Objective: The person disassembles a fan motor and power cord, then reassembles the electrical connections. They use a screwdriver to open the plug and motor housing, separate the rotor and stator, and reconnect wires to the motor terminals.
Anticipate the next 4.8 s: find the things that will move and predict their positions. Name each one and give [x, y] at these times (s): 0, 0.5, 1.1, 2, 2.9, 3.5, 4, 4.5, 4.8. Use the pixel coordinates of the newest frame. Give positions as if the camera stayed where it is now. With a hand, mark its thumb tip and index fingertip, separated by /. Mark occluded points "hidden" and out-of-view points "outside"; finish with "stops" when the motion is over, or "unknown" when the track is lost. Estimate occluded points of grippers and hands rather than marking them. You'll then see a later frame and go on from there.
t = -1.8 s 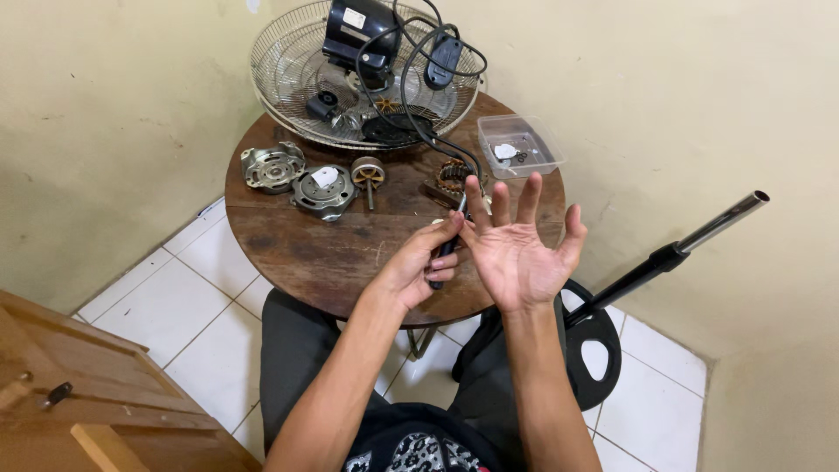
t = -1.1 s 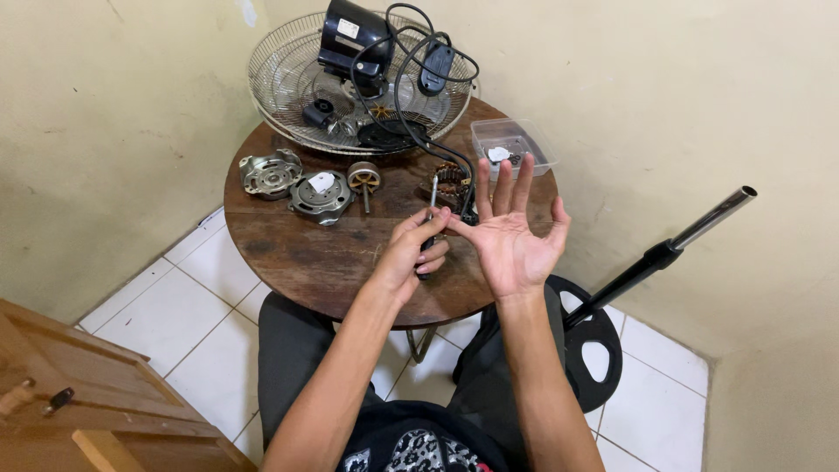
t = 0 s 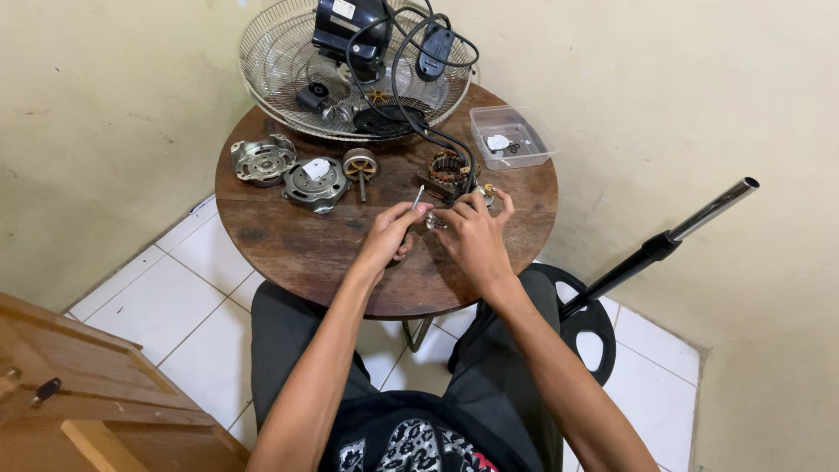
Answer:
black-handled screwdriver: [408, 218] [406, 210] [404, 204] [409, 207] [402, 206] [405, 193] stops
small white switch with wires: [434, 220] [433, 206] [432, 204] [442, 207] [428, 205] [434, 194] [437, 191] stops
left hand: [422, 209]/[430, 209] [430, 212]/[433, 199] [430, 209]/[432, 200] [443, 215]/[439, 204] [420, 201]/[430, 205] [429, 196]/[434, 192] [435, 192]/[436, 188] stops
right hand: [438, 234]/[437, 212] [440, 219]/[440, 199] [442, 222]/[444, 202] [451, 214]/[457, 205] [436, 224]/[434, 191] [443, 199]/[449, 185] [448, 197]/[452, 186] [448, 191]/[453, 187] [449, 189]/[452, 180]

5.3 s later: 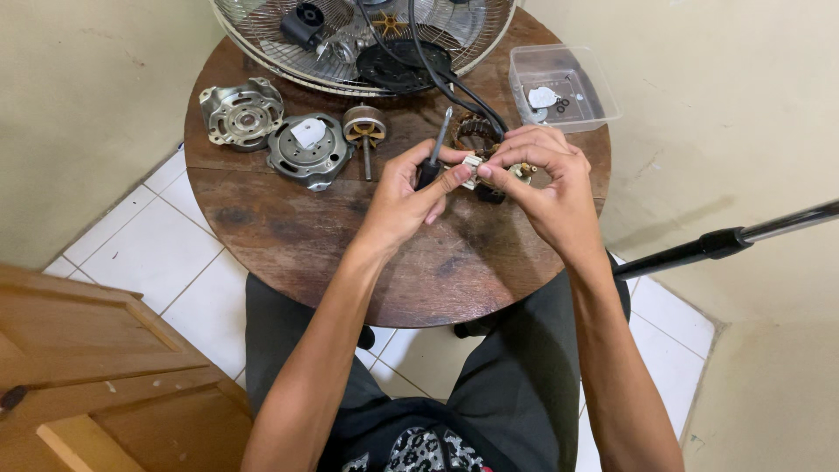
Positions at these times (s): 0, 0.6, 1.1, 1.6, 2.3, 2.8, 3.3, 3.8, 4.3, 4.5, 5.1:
black-handled screwdriver: [429, 168] [424, 162] [427, 162] [439, 162] [431, 161] [447, 158] [448, 163] [446, 159] [445, 157] [447, 157] [433, 149]
small white switch with wires: [472, 170] [469, 157] [473, 156] [485, 164] [480, 159] [491, 166] [491, 170] [489, 165] [491, 160] [492, 161] [481, 144]
left hand: [466, 170]/[468, 161] [458, 160]/[466, 148] [468, 161]/[472, 146] [479, 169]/[481, 153] [468, 154]/[475, 159] [484, 152]/[497, 150] [487, 161]/[497, 149] [486, 155]/[496, 147] [486, 153]/[496, 139] [488, 154]/[497, 139] [474, 137]/[483, 126]
right hand: [484, 173]/[493, 164] [482, 184]/[495, 168] [484, 180]/[499, 167] [487, 189]/[504, 171] [497, 179]/[499, 169] [496, 184]/[502, 185] [502, 166]/[506, 167] [503, 164]/[505, 164] [511, 158]/[509, 159] [505, 163]/[512, 161] [503, 170]/[510, 161]

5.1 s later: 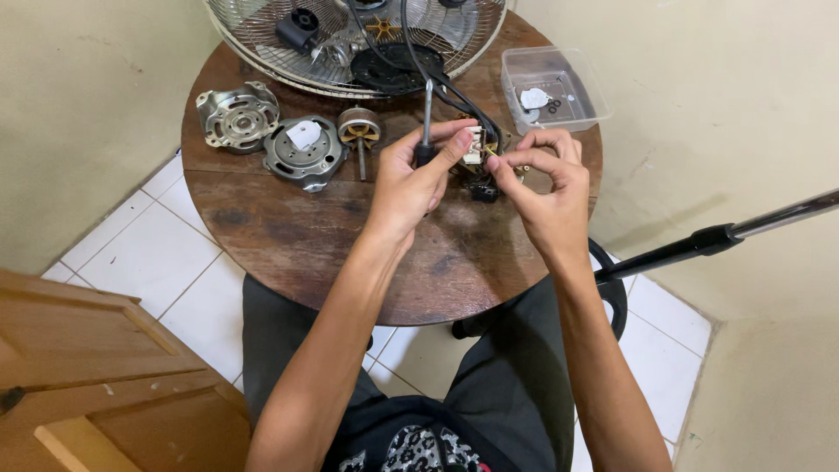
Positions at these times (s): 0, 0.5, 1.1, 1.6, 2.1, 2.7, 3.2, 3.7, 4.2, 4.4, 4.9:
black-handled screwdriver: [425, 149] [432, 152] [428, 153] [428, 156] [443, 157] [433, 153] [433, 154] [432, 152] [441, 154] [442, 157] [441, 148]
small white switch with wires: [472, 144] [480, 149] [472, 151] [472, 150] [479, 157] [474, 153] [470, 157] [472, 153] [480, 159] [481, 164] [482, 153]
left hand: [465, 137]/[473, 127] [476, 144]/[479, 128] [472, 146]/[477, 131] [474, 150]/[476, 128] [481, 158]/[481, 139] [465, 144]/[478, 139] [468, 147]/[476, 140] [466, 146]/[474, 137] [476, 153]/[482, 141] [481, 156]/[488, 143] [475, 140]/[491, 133]

